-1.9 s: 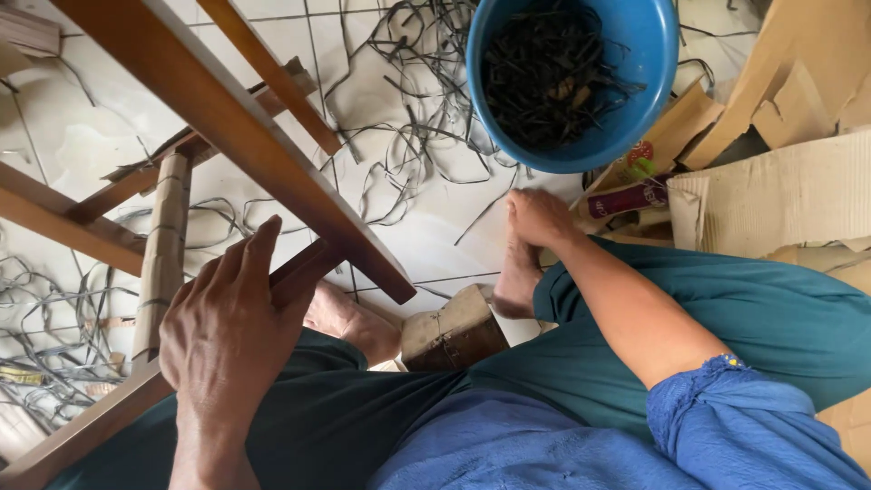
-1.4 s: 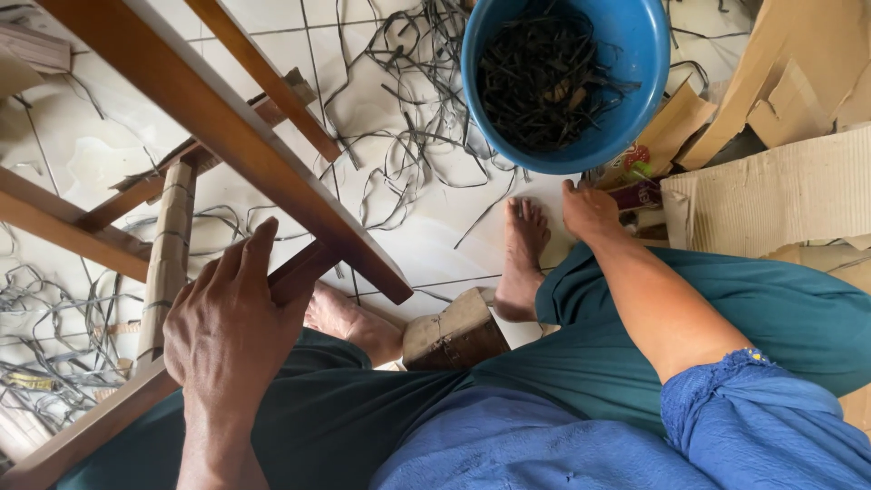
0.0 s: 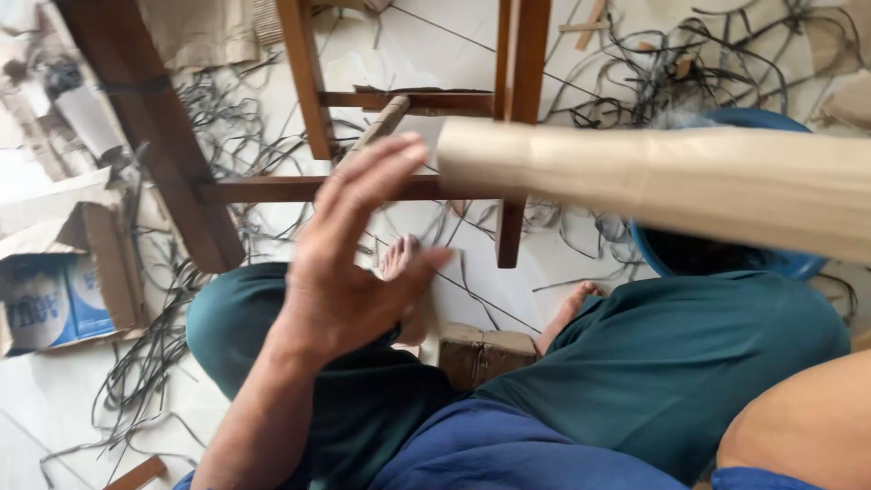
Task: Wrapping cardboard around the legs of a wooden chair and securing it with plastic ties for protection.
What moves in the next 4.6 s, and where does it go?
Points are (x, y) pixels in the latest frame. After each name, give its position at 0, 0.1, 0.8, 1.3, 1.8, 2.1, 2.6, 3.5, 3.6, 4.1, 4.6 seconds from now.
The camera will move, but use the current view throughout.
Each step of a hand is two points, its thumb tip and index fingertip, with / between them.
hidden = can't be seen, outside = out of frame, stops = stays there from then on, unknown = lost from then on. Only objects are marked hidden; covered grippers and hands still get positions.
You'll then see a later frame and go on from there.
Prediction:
long brown cardboard strip: hidden (630, 181) (387, 215) (380, 218) (390, 221) (376, 218) (377, 211) (376, 209) (380, 207) stops
blue plastic basin: (728, 197) (728, 197) (728, 197) (728, 197) (728, 197) (728, 197) (740, 207) (610, 236) stops
black plastic tie: hidden hidden hidden hidden hidden hidden hidden hidden hidden (623, 185) (589, 199)
left hand: (452, 257)/(417, 162) (383, 227)/(324, 150) (444, 228)/(447, 179) (449, 222)/(444, 195) (471, 212)/(465, 202) (467, 204)/(463, 196) (470, 212)/(469, 197) (480, 213)/(478, 198) (486, 217)/(481, 196) (488, 217)/(483, 195) (493, 204)/(488, 183)

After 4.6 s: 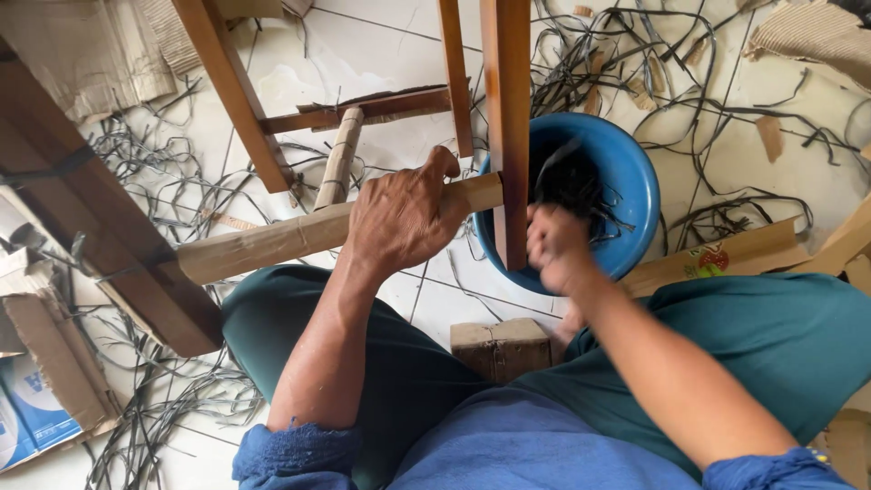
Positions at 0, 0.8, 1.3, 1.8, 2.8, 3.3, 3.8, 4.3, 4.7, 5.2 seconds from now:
black plastic tie: (547, 174) (465, 214) (462, 207) (473, 204) (475, 213) (457, 207) stops
left hand: (459, 199)/(448, 177) (474, 180)/(446, 177) (452, 181)/(455, 183) (470, 199)/(462, 201) (468, 199)/(461, 188) (447, 187)/(449, 161) (448, 210)/(447, 154) (444, 208)/(456, 203) (446, 208)/(449, 203) (438, 179)/(431, 184)
right hand: (539, 214)/(530, 211) (441, 214)/(449, 228) (472, 218)/(452, 234) (479, 211)/(475, 231) (484, 212)/(489, 223) (454, 204)/(461, 192) (454, 204)/(459, 206) (463, 206)/(457, 212) (464, 204)/(456, 209) (479, 229)/(475, 230)

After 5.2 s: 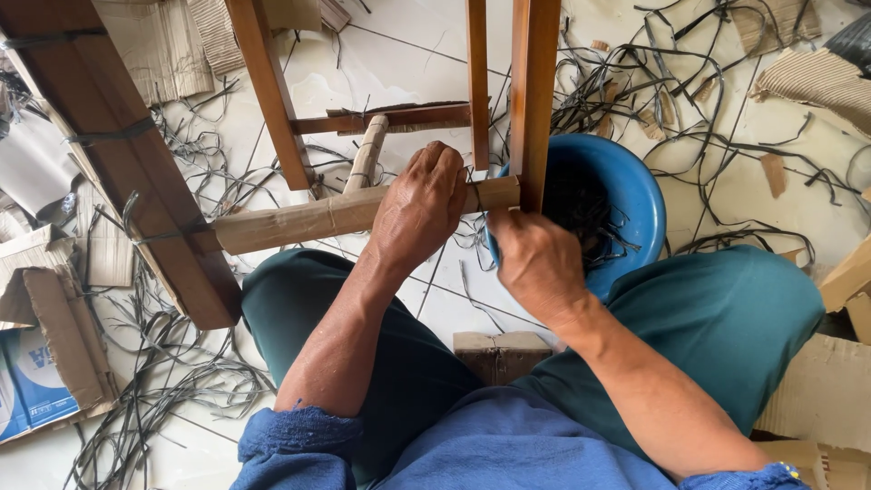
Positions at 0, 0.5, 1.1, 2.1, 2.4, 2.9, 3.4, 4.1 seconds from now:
black plastic tie: (478, 197) (479, 196) (480, 195) (493, 176) (491, 185) (495, 174) (490, 179) (484, 183)
left hand: (463, 172)/(457, 177) (465, 167)/(462, 180) (488, 138)/(494, 154) (486, 180)/(497, 178) (484, 184)/(492, 178) (488, 200)/(488, 193) (484, 189)/(482, 189) (483, 187)/(483, 185)
right hand: (497, 224)/(493, 225) (492, 234)/(483, 230) (502, 231)/(486, 223) (504, 228)/(487, 220) (501, 241)/(490, 237) (505, 175)/(501, 177) (495, 207)/(496, 202) (488, 216)/(488, 217)

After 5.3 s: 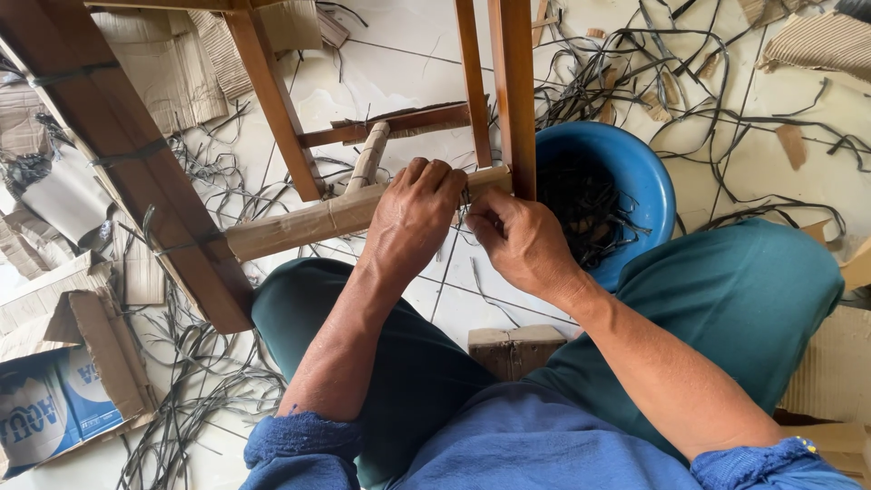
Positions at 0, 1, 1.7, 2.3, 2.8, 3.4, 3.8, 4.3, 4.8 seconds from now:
long brown cardboard strip: (369, 207) (369, 207) (369, 207) (369, 207) (375, 214) (367, 213) (364, 214) (367, 220) (351, 220)
black plastic tie: hidden hidden hidden hidden hidden hidden (552, 210) (639, 182) (589, 182)
left hand: (453, 184)/(462, 179) (468, 181)/(471, 178) (450, 202)/(464, 191) (448, 224)/(439, 203) (386, 214)/(381, 194) (376, 220)/(378, 204) (381, 223)/(374, 208) (409, 216)/(391, 197) (415, 230)/(418, 197)
right hand: (474, 223)/(472, 223) (483, 183)/(467, 173) (487, 171)/(480, 179) (496, 169)/(481, 157) (594, 156)/(588, 140) (569, 225)/(570, 221) (552, 216)/(554, 217) (631, 124)/(619, 131) (597, 142)/(579, 150)

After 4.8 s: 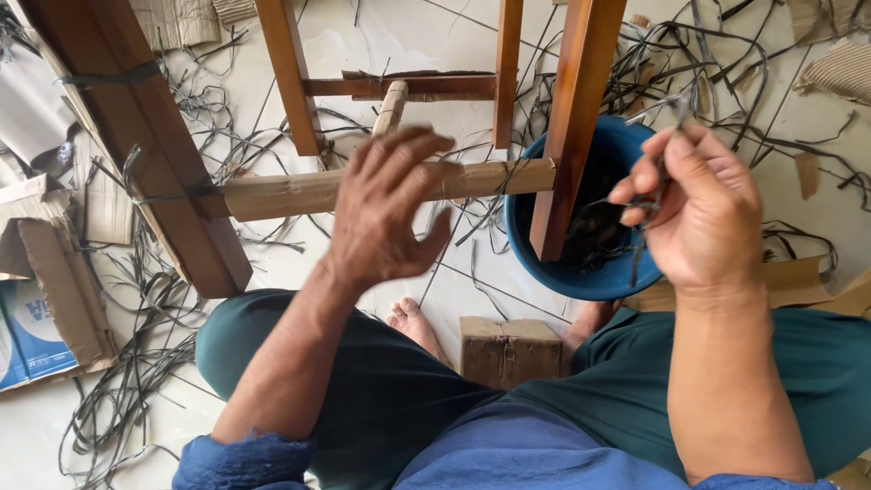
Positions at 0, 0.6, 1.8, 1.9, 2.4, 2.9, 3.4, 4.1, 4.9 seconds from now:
black plastic tie: (657, 184) (582, 202) (536, 213) (537, 211) (536, 212) (531, 215) (532, 220) (524, 220) (541, 247)
left hand: (449, 204)/(462, 169) (539, 253)/(541, 254) (531, 219)/(534, 220) (530, 218)/(531, 217) (533, 221)/(531, 212) (520, 214)/(522, 217) (522, 216)/(524, 224) (521, 219)/(528, 232) (524, 256)/(525, 258)
right hand: (678, 140)/(656, 145) (603, 180)/(583, 187) (532, 236)/(530, 240) (531, 228)/(530, 239) (531, 220)/(531, 243) (556, 196)/(538, 184) (539, 202)/(540, 215) (547, 195)/(548, 204) (568, 191)/(562, 196)

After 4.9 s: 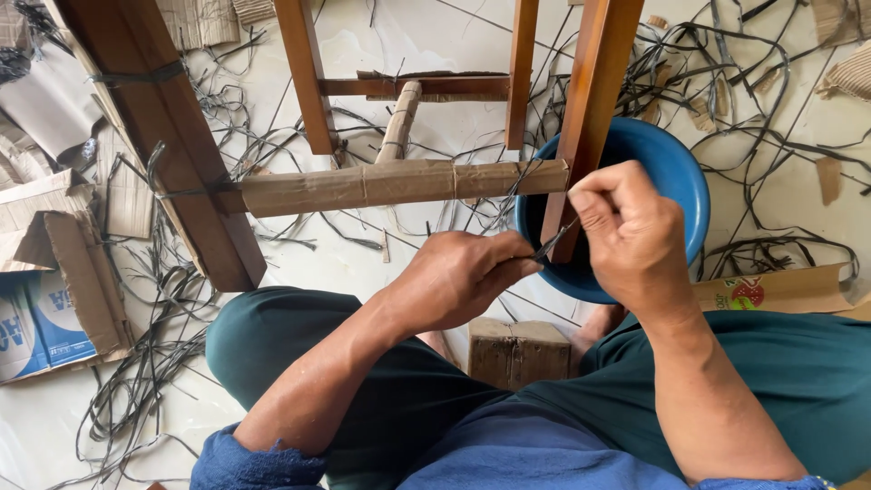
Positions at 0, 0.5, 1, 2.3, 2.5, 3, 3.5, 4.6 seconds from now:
black plastic tie: (544, 249) (480, 232) (458, 247) (444, 175) (439, 176) (421, 191) (444, 159) (426, 150)
left hand: (528, 258)/(529, 259) (455, 223)/(454, 218) (455, 236)/(452, 234) (429, 151)/(420, 157) (432, 148)/(418, 158) (428, 157)/(420, 170) (432, 166)/(443, 164) (423, 152)/(426, 192)
right hand: (571, 193)/(566, 199) (509, 231)/(512, 226) (467, 251)/(461, 263) (431, 181)/(428, 176) (425, 186)/(420, 181) (422, 229)/(417, 239) (439, 167)/(449, 204) (432, 137)/(447, 163)

